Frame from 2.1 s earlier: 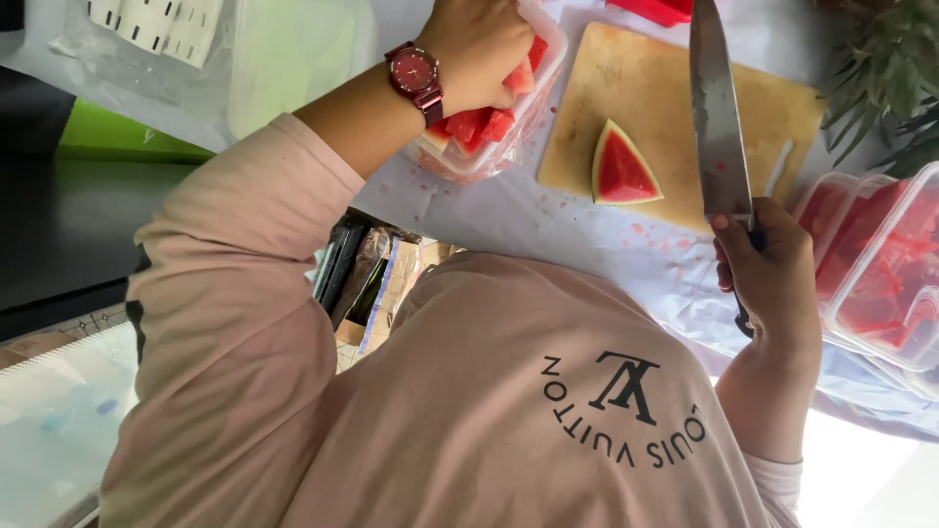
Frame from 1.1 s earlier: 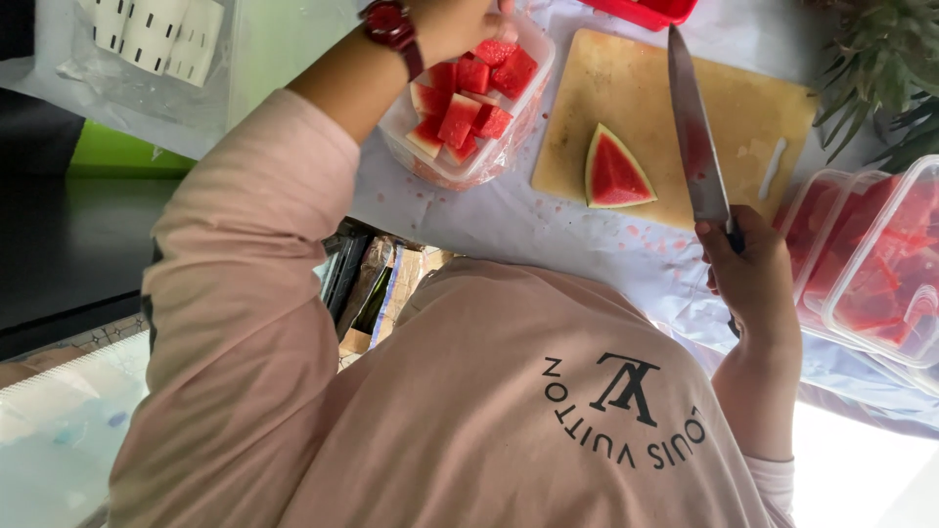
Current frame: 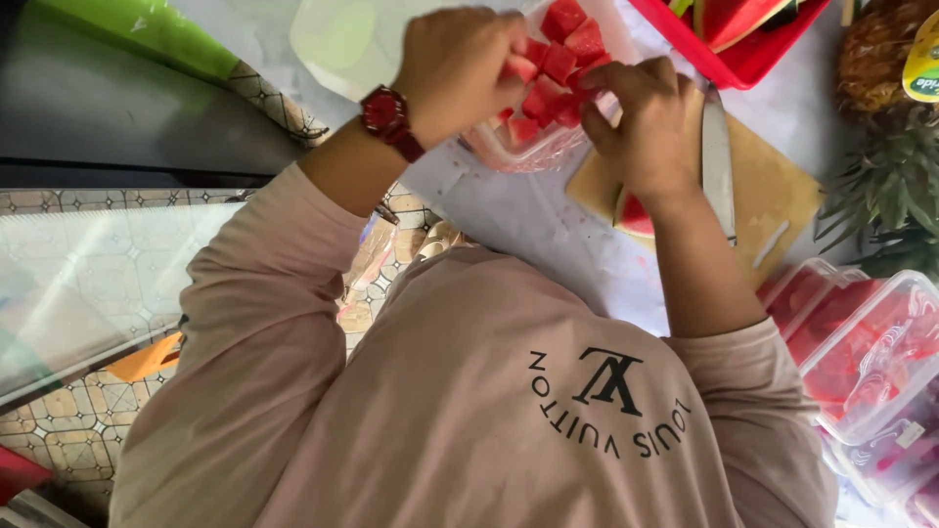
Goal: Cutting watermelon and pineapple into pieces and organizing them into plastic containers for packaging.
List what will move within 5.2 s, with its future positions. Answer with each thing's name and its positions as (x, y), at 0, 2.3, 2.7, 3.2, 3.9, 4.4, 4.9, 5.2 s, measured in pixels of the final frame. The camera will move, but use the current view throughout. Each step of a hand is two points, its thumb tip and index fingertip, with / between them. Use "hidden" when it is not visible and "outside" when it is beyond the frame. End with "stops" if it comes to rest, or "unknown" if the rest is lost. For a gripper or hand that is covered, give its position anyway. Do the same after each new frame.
clear plastic lid: hidden hidden (557, 69) (557, 70) (562, 62) (537, 78) stops
right hand: (591, 105)/(584, 84) (673, 54)/(659, 43) (661, 54)/(651, 37) (641, 50)/(629, 28) (616, 38)/(623, 27) (618, 27)/(636, 51) (630, 16)/(623, 27) (626, 17)/(621, 27)

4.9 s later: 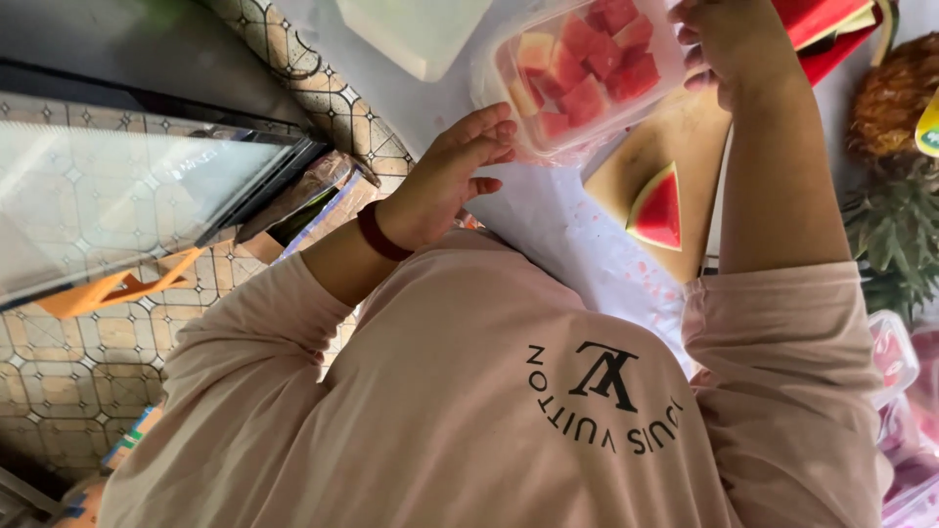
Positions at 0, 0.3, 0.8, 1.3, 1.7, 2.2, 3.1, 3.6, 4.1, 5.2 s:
clear plastic container of watermelon cubes: (584, 73) (584, 73) (593, 66) (597, 72) (593, 74) (598, 71) (602, 72) (724, 115) outside (916, 418)
clear plastic lid: (584, 69) (585, 68) (595, 61) (598, 66) (593, 69) (597, 65) (598, 67) (706, 102) (909, 403) (886, 398)
left hand: (498, 142)/(508, 109) (498, 137)/(512, 110) (494, 133)/(520, 89) (490, 145)/(531, 98) (484, 141)/(527, 94) (489, 132)/(533, 84) (476, 122)/(518, 84) (610, 95)/(617, 83) outside (918, 329)/(920, 318)
right hand: (686, 15)/(677, 25) (685, 16)/(677, 25) (693, 22)/(682, 29) (703, 34)/(684, 42) (692, 31)/(677, 41) (692, 37)/(673, 38) (695, 31)/(668, 38) (835, 86)/(820, 99) (898, 473)/(927, 475) (864, 486)/(887, 472)

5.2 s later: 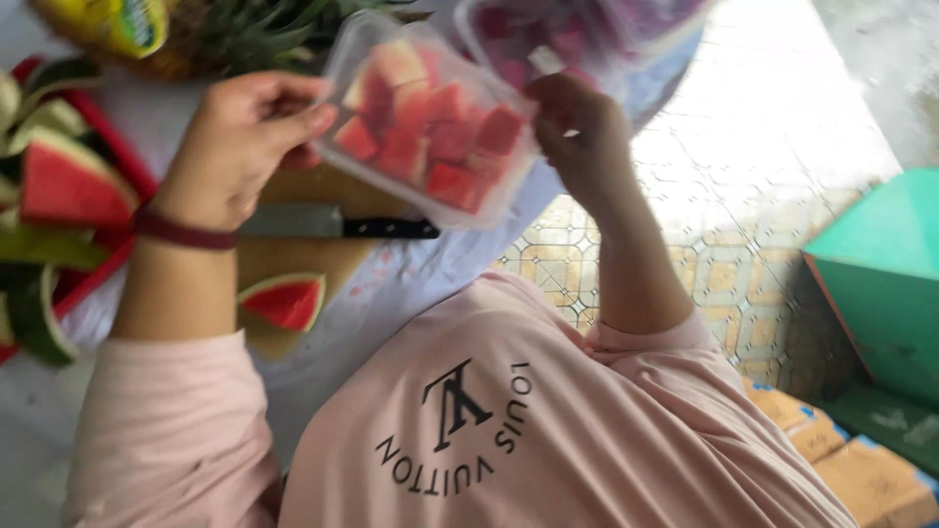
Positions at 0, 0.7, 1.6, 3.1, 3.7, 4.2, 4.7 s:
clear plastic container of watermelon cubes: (425, 125) (409, 128) (402, 135) (426, 120) (445, 101) (409, 156) (406, 171)
clear plastic lid: (425, 120) (407, 124) (401, 131) (426, 117) (446, 95) (407, 153) (405, 169)
left hand: (328, 113)/(325, 89) (336, 112)/(332, 103) (359, 34)/(363, 55) unknown
right hand: (547, 124)/(526, 100) (404, 217)/(425, 109) (383, 218)/(415, 119) (413, 223)/(406, 109) (432, 198)/(426, 108) (355, 270)/(331, 257) (329, 290)/(309, 252)

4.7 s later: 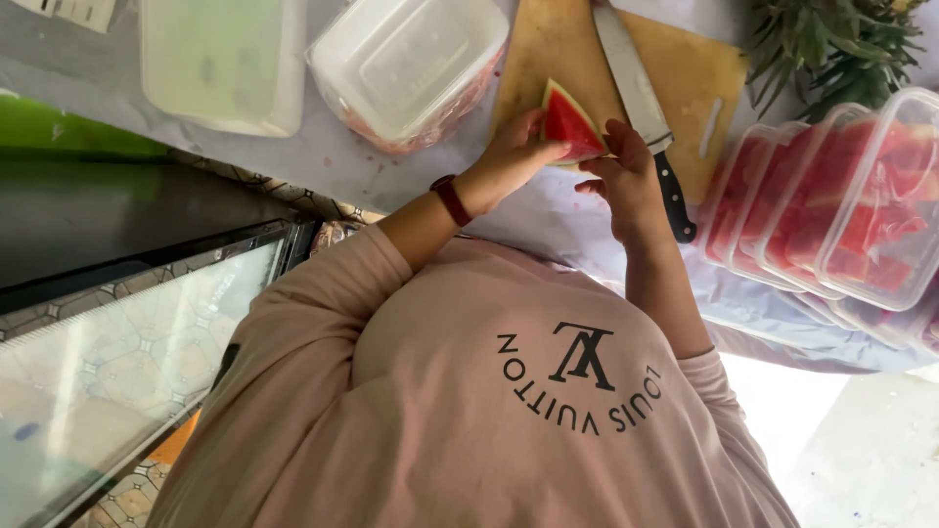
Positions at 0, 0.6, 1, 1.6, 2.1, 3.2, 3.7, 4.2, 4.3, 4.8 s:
large black-handled knife: (644, 114) (644, 114) (640, 116) (621, 182) (606, 182) (598, 174) (599, 166) (604, 175) stops
small watermelon wedge with rind: (569, 126) (565, 100) (570, 117) (579, 15) (578, 10) (584, 33) (584, 32) (582, 35) (586, 34) (579, 21)
left hand: (577, 142)/(563, 114) (551, 51)/(575, 63) (558, 72)/(590, 86) outside outside outside outside outside outside outside
right hand: (592, 164)/(610, 128) (591, 173)/(577, 110) (653, 208)/(668, 175) (639, 262)/(644, 255) (631, 256)/(634, 259) (627, 236)/(631, 247) (626, 234)/(641, 241) (636, 249)/(643, 258) stops

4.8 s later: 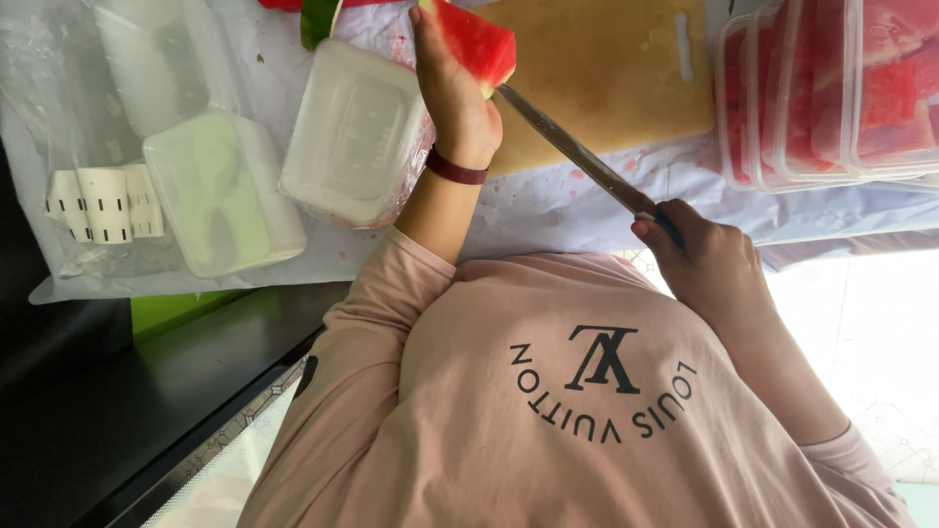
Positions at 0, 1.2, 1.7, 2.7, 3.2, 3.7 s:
large black-handled knife: (580, 157) (624, 176) (603, 162) (597, 160) (602, 159) (635, 154)
small watermelon wedge with rind: (475, 45) (475, 84) (486, 70) (482, 50) (478, 76) (503, 96)
left hand: (414, 19)/outside (448, 20)/(516, 16) (443, 21)/(502, 32) (517, 102)/(430, 8) (432, 27)/(498, 24) (478, 34)/(524, 62)
right hand: (639, 227)/(656, 229) (673, 225)/(707, 217) (658, 215)/(685, 213) (644, 218)/(661, 218) (647, 215)/(680, 217) (669, 206)/(710, 209)

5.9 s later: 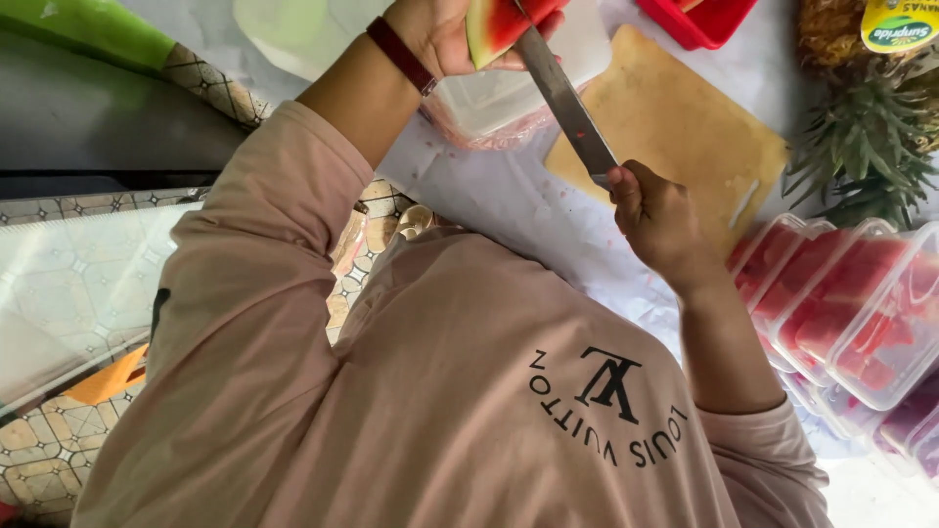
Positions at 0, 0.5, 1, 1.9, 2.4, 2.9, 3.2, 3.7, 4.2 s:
large black-handled knife: (568, 110) (588, 110) (583, 119) (570, 159) (729, 176) (805, 109) (815, 16) hidden hidden
small watermelon wedge with rind: hidden hidden (504, 27) (487, 45) outside outside outside hidden hidden
right hand: (615, 167)/(617, 206) (639, 186)/(648, 197) (624, 181)/(606, 222) (607, 201)/(599, 245) (733, 232)/(675, 251) (735, 167)/(722, 187) (746, 57)/(755, 68) unknown

